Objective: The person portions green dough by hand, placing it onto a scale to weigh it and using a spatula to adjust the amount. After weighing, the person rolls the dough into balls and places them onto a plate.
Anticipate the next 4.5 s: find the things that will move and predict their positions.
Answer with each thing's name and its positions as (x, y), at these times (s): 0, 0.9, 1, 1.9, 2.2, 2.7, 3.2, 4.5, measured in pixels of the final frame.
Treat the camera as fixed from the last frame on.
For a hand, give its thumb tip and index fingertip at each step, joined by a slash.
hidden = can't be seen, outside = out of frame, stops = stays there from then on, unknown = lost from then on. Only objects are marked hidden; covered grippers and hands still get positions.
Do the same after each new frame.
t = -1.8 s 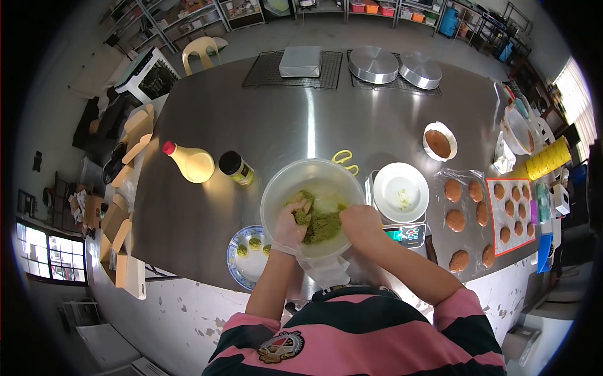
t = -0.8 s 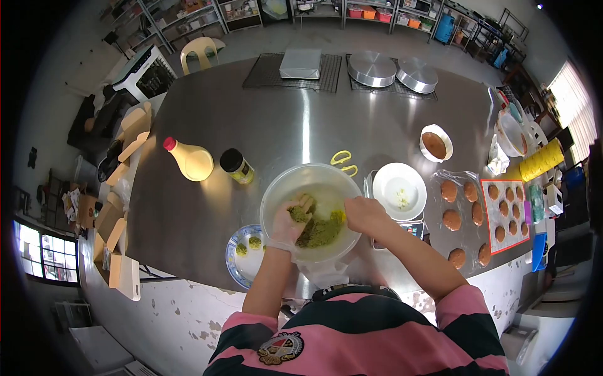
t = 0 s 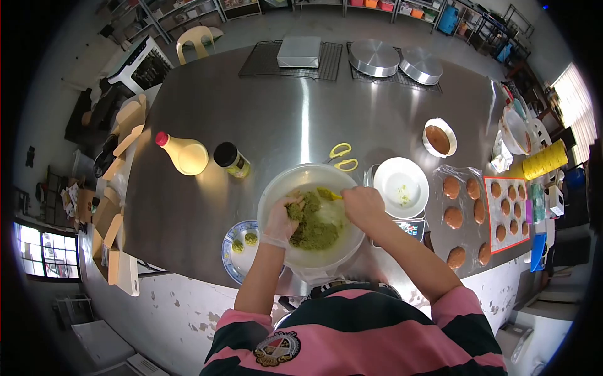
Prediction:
yellow spatula: (331, 196) (325, 210) (325, 208) (322, 226) (317, 217) (328, 209) (321, 207) (330, 206)
green dough ball: (295, 211) (292, 212) (288, 213) (298, 209) (291, 205) (293, 207) (304, 201) (308, 207)
left hand: (294, 199)/(299, 190) (292, 199)/(297, 191) (287, 200)/(293, 190) (296, 189)/(299, 176) (284, 185)/(301, 172) (271, 189)/(288, 169) (290, 182)/(299, 162) (289, 181)/(316, 166)
right hand: (351, 203)/(348, 202) (345, 216)/(343, 213) (350, 215)/(347, 211) (361, 248)/(352, 236) (357, 239)/(346, 228) (355, 233)/(353, 228) (346, 241)/(343, 227) (358, 230)/(357, 225)

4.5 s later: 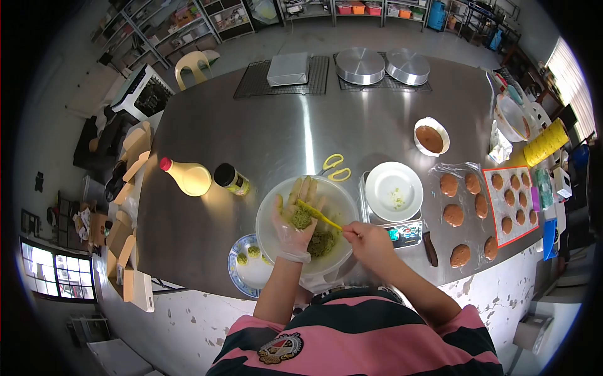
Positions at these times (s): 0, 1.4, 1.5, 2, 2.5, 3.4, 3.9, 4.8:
yellow spatula: (318, 215) (348, 218) (340, 224) (352, 240) (346, 238) (353, 217) (317, 221) (338, 205)
green dough ball: (301, 218) (296, 200) (316, 190) (394, 196) stops
left hand: (279, 195)/(304, 179) (298, 188)/(300, 178) (308, 170)/(322, 165) (404, 168)/(406, 181) (400, 159)/(401, 167) (314, 151)/(346, 143) (268, 202)/(302, 180) (269, 189)/(312, 174)
right hand: (346, 236)/(345, 231) (368, 238)/(366, 231) (364, 248)/(362, 238) (361, 258)/(357, 247) (359, 256)/(356, 246) (370, 239)/(368, 230) (353, 246)/(345, 234) (375, 228)/(369, 219)

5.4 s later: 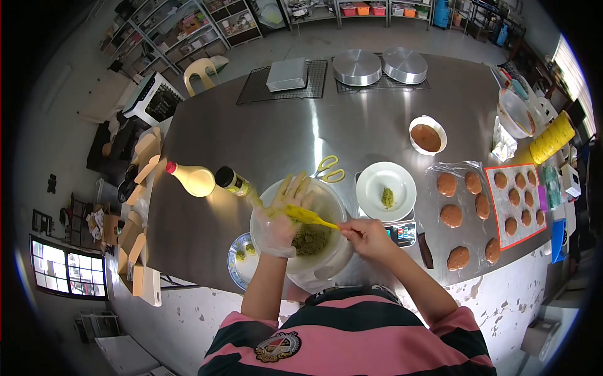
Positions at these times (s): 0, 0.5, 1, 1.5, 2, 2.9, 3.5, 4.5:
yellow spatula: (311, 218) (372, 193) (401, 200) (403, 209) (391, 201) (406, 199) (413, 198) (379, 187)
green dough ball: (387, 197) (387, 197) (387, 197) (387, 197) (387, 197) (387, 197) (387, 197) (351, 190)
left hand: (248, 192)/(293, 175) (285, 184)/(307, 171) (395, 202)/(393, 160) (394, 187)/(389, 154) (379, 176)/(386, 173) (370, 177)/(372, 174) (383, 190)/(378, 167) (351, 199)/(352, 176)
right hand: (344, 232)/(339, 227) (388, 221)/(385, 216) (404, 228)/(402, 224) (410, 235)/(409, 232) (403, 232)/(403, 223) (419, 225)/(418, 220) (422, 225)/(422, 219) (399, 217)/(398, 208)

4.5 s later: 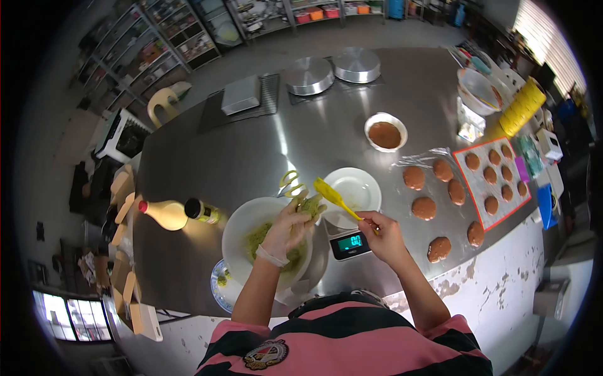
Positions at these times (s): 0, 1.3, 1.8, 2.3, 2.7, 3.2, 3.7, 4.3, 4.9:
yellow spatula: (334, 197) (261, 243) (263, 240) (266, 229) (267, 224) (261, 237) (263, 234) (272, 232) (269, 234)
green dough ball: (309, 205) (243, 236) (248, 232) (249, 237) (247, 234) (256, 234) stops
left hand: (307, 215)/(307, 191) (248, 248)/(241, 227) (251, 244)/(244, 224) (250, 249)/(243, 223) (232, 241)/(241, 221) (241, 230)/(251, 220) (241, 228)/(250, 218) (239, 230)/(248, 219) (243, 230)/(255, 218)
right hand: (360, 224)/(357, 216) (298, 256)/(285, 247) (299, 255)/(287, 247) (301, 242)/(291, 235) (301, 238)/(294, 231) (291, 251)/(287, 246) (296, 250)/(289, 244) (300, 249)/(296, 240) (299, 252)/(294, 244)

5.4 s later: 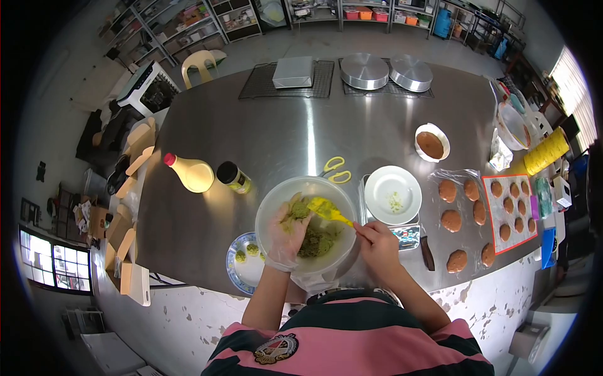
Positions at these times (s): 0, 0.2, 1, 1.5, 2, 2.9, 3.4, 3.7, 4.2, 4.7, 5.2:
yellow spatula: (331, 212) (333, 210) (319, 217) (317, 213) (306, 201) (310, 205) (310, 213) (308, 216) (310, 222) (311, 221) (312, 217)
green dough ball: (300, 209) (287, 215) (240, 271) stops
left hand: (285, 204)/(299, 194) (275, 210)/(283, 195) (245, 273)/(219, 253) (212, 271)/(198, 246) (274, 209)/(271, 192) (276, 209)/(269, 187) (266, 206)/(269, 188) (267, 202)/(276, 189) unknown
right hand: (360, 235)/(355, 226) (360, 233)/(356, 225) (348, 235)/(344, 227) (345, 225)/(341, 218) (330, 201)/(329, 201) (334, 211)/(327, 207) (333, 221)/(327, 216) (331, 227)/(327, 222) (330, 227)/(328, 225) (329, 228)/(326, 227) (335, 223)/(331, 220)

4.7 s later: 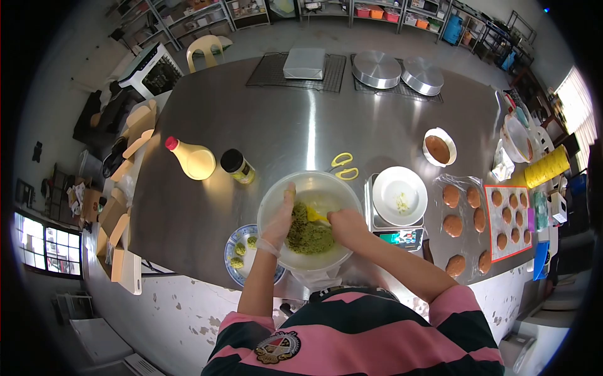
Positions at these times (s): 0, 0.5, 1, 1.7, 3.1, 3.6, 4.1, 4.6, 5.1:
yellow spatula: (318, 217) (321, 213) (386, 207) (354, 225) (325, 218) (329, 208) (375, 195) (433, 200) (427, 198)
green dough portion: hidden (303, 203) (372, 193) (336, 218) (306, 224) (295, 225) (353, 204) (413, 205) (409, 200)
left hand: (288, 192)/(292, 185) (280, 193)/(291, 176) (309, 200)/(320, 182) (335, 224)/(338, 201) (299, 214)/(306, 208) (297, 228)/(295, 214) (347, 201)/(353, 189) (402, 206)/(413, 186) (396, 195)/(401, 177)
right hand: (336, 226)/(333, 223) (344, 221)/(340, 218) (408, 226)/(403, 220) (378, 233)/(373, 228) (355, 236)/(351, 229) (355, 230)/(353, 223) (394, 223)/(389, 218) (441, 228)/(438, 224) (435, 225)/(433, 221)

